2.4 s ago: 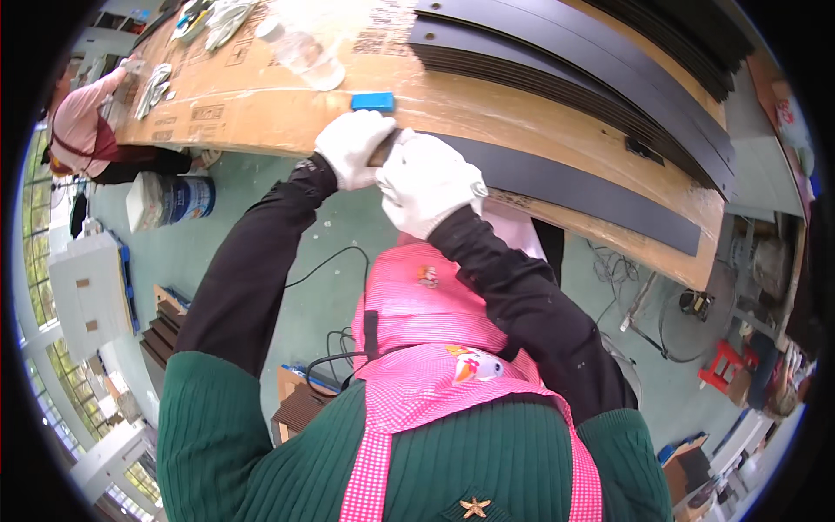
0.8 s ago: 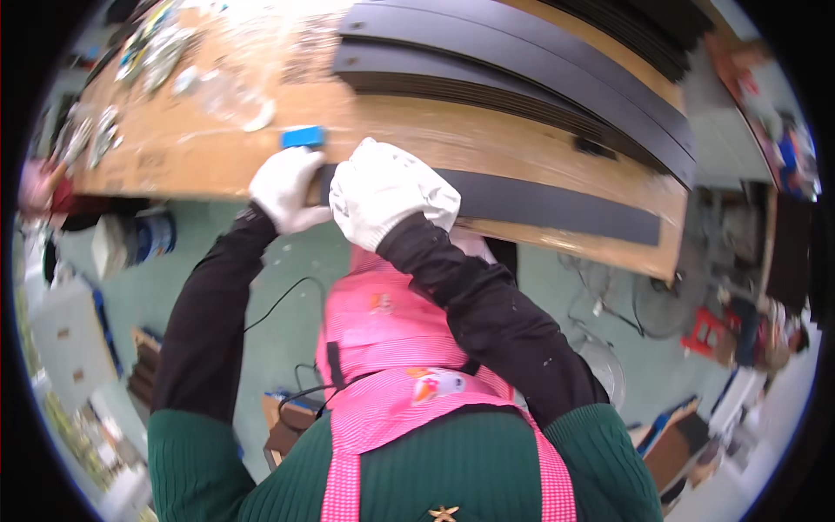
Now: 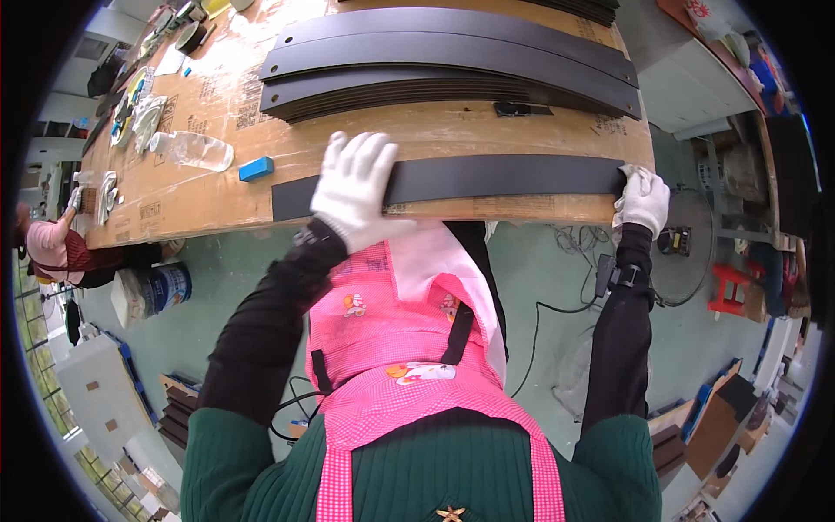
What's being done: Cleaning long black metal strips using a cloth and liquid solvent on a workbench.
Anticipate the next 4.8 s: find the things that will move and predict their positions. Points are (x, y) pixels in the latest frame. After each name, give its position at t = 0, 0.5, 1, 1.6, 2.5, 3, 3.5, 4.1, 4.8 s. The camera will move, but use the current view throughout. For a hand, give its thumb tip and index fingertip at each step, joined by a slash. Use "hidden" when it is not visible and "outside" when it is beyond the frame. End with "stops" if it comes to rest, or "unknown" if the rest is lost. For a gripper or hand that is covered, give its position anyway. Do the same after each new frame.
long black metal strip: (457, 176) (484, 188) (481, 186) (496, 177) (431, 185) (440, 183) (486, 179) (318, 255) (264, 283)
crumpled white cloth: (629, 196) (619, 278) (525, 186) (622, 151) (540, 182) (336, 218) (641, 195) (482, 201) (409, 145)
small blue block: (256, 168) (256, 168) (256, 168) (256, 168) (256, 168) (256, 168) (256, 168) (256, 168) (274, 170)
left hand: (403, 219)/(390, 150) (437, 213)/(419, 183) (448, 209)/(441, 164) (455, 208)/(449, 161) (307, 237)/(293, 191) (312, 222)/(305, 188) (399, 223)/(401, 162) (412, 222)/(396, 186) (285, 303)/(226, 244)
right hand: (633, 173)/(642, 174) (647, 258)/(648, 256) (467, 163)/(471, 160) (594, 128)/(596, 139) (520, 152)/(540, 148) (314, 239)/(311, 225) (652, 160)/(661, 170) (468, 154)/(464, 148) (289, 178)/(288, 156)

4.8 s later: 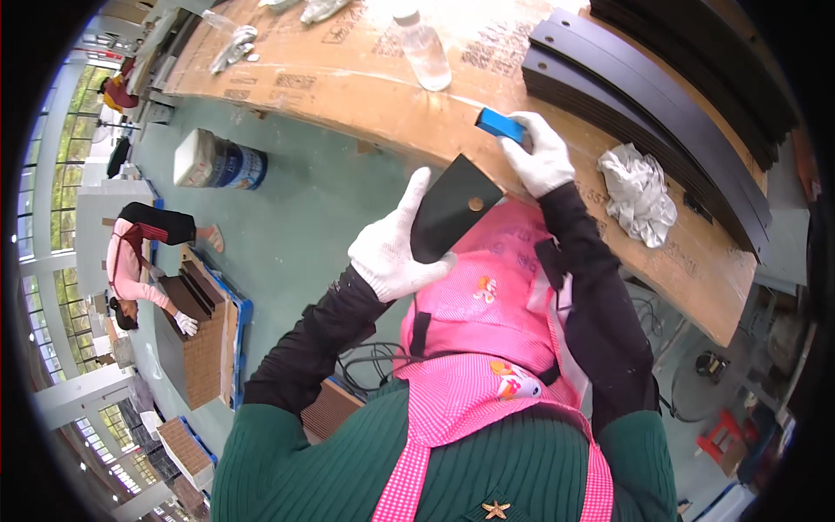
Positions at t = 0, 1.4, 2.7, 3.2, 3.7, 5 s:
long black metal strip: (437, 228) (536, 240) (537, 241) (535, 242) (536, 241) hidden
small blue block: (501, 127) (619, 237) (615, 243) (611, 251) (612, 247) (619, 232)
left hand: (446, 260)/(415, 165) (532, 270)/(546, 197) stops
right hand: (500, 142)/(507, 121) (607, 238)/(616, 224) (598, 237)/(619, 228) (596, 244)/(615, 237) (601, 245)/(619, 236) (611, 236)/(617, 219)

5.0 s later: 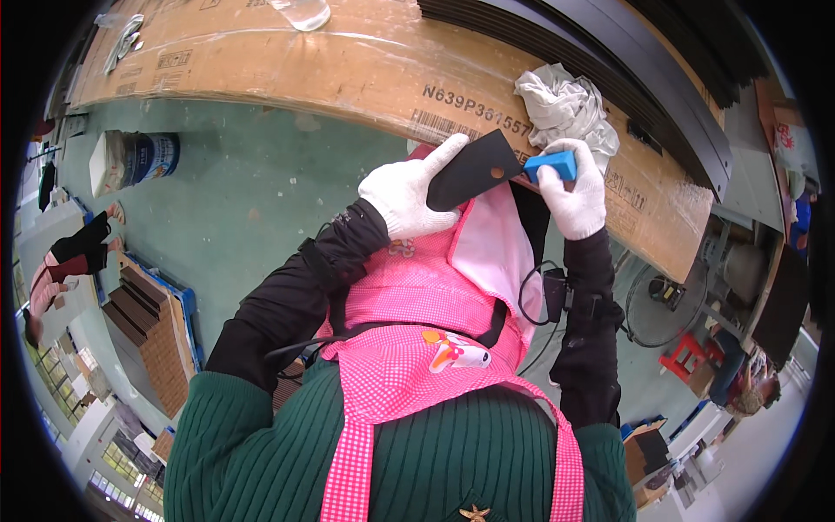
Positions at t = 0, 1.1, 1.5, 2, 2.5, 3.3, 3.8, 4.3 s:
long black metal strip: hidden (456, 183) (455, 184) (383, 187) (488, 133) (527, 139) (509, 144) (514, 139)
small blue block: (551, 166) (531, 116) (575, 164) (658, 265) (672, 288) (650, 257) (544, 146) (367, 93)
right hand: (541, 169)/(548, 150) (522, 117)/(531, 96) (569, 160)/(569, 147) (687, 288)/(645, 235) (692, 300)/(665, 272) (671, 273)/(644, 246) (532, 165)/(544, 128) (368, 111)/(368, 92)

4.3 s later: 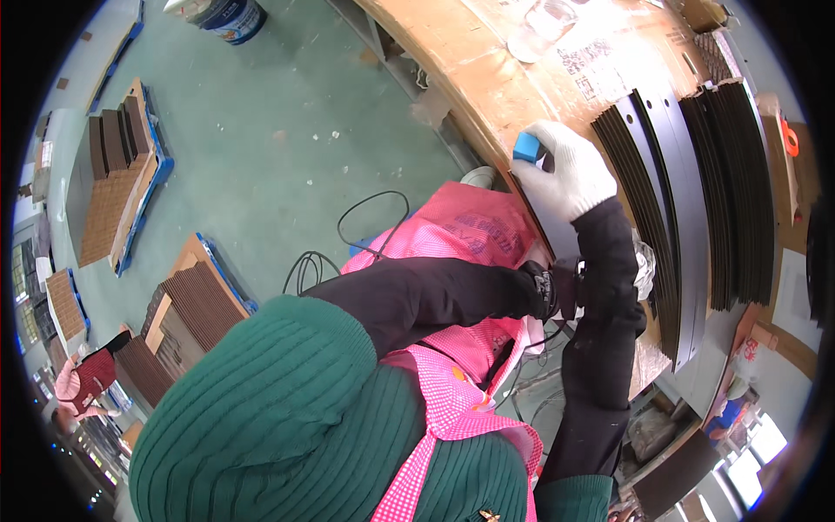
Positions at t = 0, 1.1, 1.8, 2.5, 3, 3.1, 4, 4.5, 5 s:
long black metal strip: (564, 243) (560, 255) (606, 291) (607, 297) (605, 278) (605, 285) (578, 272) (539, 240) (536, 245)
small blue block: (528, 149) (655, 310) (597, 371) (635, 380) (603, 394) (597, 390) (583, 381) (577, 370) (584, 360)
left hand: (595, 289)/(596, 288) (589, 301)/(599, 287) (609, 268)/(613, 248) (605, 257)/(610, 241) (606, 254)/(607, 236) (609, 266)/(610, 243) (517, 220)/(546, 191) (462, 187)/(494, 165) (459, 218)/(479, 185)
right hand: (520, 163)/(528, 147) (654, 306)/(650, 283) (602, 376)/(603, 360) (639, 378)/(638, 377) (607, 405)/(609, 394) (603, 401)/(605, 386) (590, 389)/(588, 368) (581, 373)/(584, 357) (588, 363)/(587, 346)

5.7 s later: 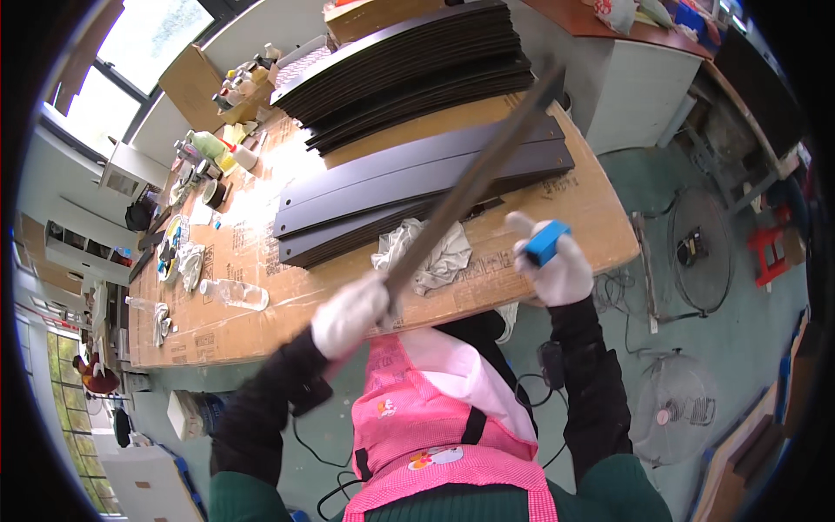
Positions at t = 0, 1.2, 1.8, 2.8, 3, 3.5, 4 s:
long black metal strip: (450, 209) (426, 83) hidden hidden hidden hidden hidden
long black metal strip: (411, 187) (411, 187) (428, 179) (395, 185) (388, 209) (467, 281) (498, 281)
crumpled white cloth: (424, 254) (424, 254) (424, 254) (424, 254) (424, 254) (612, 285) (482, 271)
small blue block: (545, 243) (567, 219) (565, 215) (349, 277) (345, 276) (335, 275) (335, 275)
left hand: (385, 288)/(399, 290) (412, 96)/(399, 85) (403, 216)/(386, 181) (382, 212)/(361, 173) (381, 229)/(355, 191) (450, 306)/(428, 275) (440, 314)/(433, 285)
right hand: (562, 240)/(532, 233) (585, 226)/(560, 222) (586, 211)/(563, 207) (347, 282)/(351, 266) (385, 281)/(393, 259) (599, 294)/(611, 271) (441, 292)/(446, 270)

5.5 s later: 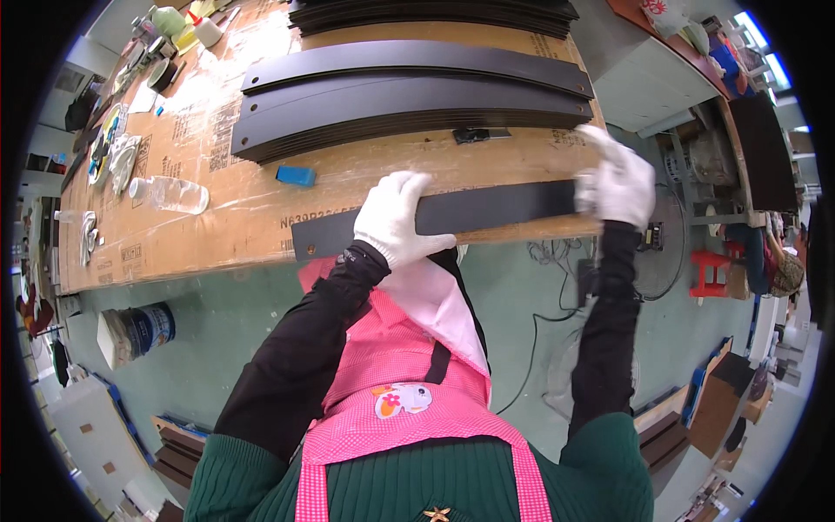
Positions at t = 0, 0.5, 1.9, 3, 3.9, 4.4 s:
long black metal strip: (459, 211) (485, 211) stops
crumpled white cloth: (594, 183) (412, 194) (424, 192) stops
small thin metal blade: (496, 133) (495, 131) (575, 189) (566, 191) (566, 184) (568, 177)
left hand: (444, 241)/(427, 184) (442, 217)/(442, 178) (432, 213)/(431, 180) stops
right hand: (606, 169)/(601, 151) (493, 136)/(494, 130) (568, 200)/(574, 191) (562, 201)/(566, 190) (567, 193)/(569, 185) (565, 186)/(570, 178)

